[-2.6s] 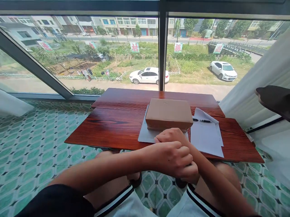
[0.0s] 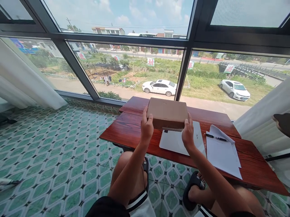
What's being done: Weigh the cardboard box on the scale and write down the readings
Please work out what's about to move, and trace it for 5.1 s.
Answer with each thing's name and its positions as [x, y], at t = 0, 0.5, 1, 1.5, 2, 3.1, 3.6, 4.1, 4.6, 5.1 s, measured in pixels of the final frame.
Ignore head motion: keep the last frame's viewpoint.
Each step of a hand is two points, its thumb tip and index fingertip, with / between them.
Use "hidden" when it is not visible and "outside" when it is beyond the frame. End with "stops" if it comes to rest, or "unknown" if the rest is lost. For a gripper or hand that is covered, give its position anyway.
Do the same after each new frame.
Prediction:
brown cardboard box: [167, 114] [148, 113] [144, 117] [145, 119] [144, 119] [168, 120] stops
black pen: [217, 137] [217, 137] [217, 137] [217, 137] [217, 137] [217, 137] [217, 137] [217, 137] [214, 135] [246, 149]
left hand: [150, 114]/[147, 107] [133, 114]/[130, 107] [130, 117]/[127, 110] [132, 119]/[129, 112] [131, 121]/[129, 114] [175, 141]/[182, 138] [200, 165]/[204, 165] [235, 182]/[239, 182] [231, 177]/[235, 175] [233, 180]/[235, 176]
right hand: [187, 120]/[187, 113] [167, 117]/[168, 111] [161, 119]/[163, 114] [161, 120]/[164, 116] [159, 121]/[162, 116] [187, 134]/[184, 134] [198, 140]/[195, 139] [225, 139]/[224, 136] [219, 138]/[219, 137] [230, 137]/[233, 139]

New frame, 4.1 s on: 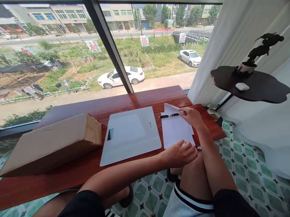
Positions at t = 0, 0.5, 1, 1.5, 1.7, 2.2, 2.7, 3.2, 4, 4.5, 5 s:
black pen: [169, 115] [170, 115] [194, 118] [192, 111] [190, 110] [190, 111] [190, 110] [190, 110] [180, 119] [175, 122] [173, 124]
left hand: [190, 155]/[194, 152] [189, 149]/[192, 144] [191, 150]/[192, 145] [191, 149]/[192, 145] [192, 149]/[192, 145] [192, 149]/[192, 145] [192, 149]/[192, 145] [192, 149]/[192, 145] [191, 148]/[193, 144] [189, 147]/[190, 148] [186, 154]/[186, 152]
right hand: [179, 113]/[178, 110] [176, 115]/[176, 113] [181, 111]/[185, 111] [179, 112]/[184, 116] [179, 112]/[183, 116] [179, 112]/[183, 116] [180, 112]/[184, 116] [180, 112]/[184, 116] [174, 114]/[174, 110] [176, 115]/[170, 112] [171, 117]/[169, 115]

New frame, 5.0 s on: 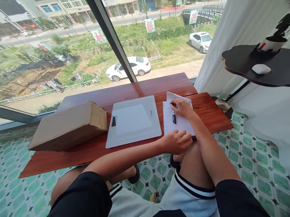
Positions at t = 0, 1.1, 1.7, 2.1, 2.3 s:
black pen: [174, 113] [163, 124] stops
left hand: [186, 143]/[187, 142] [109, 126]/[113, 126] [77, 130]/[85, 130] [52, 132]/[60, 130] [29, 135]/[28, 127]
right hand: [173, 106]/[171, 105] [164, 106]/[167, 110] [166, 106]/[170, 109] [155, 98]/[157, 102] [133, 98]/[135, 100]

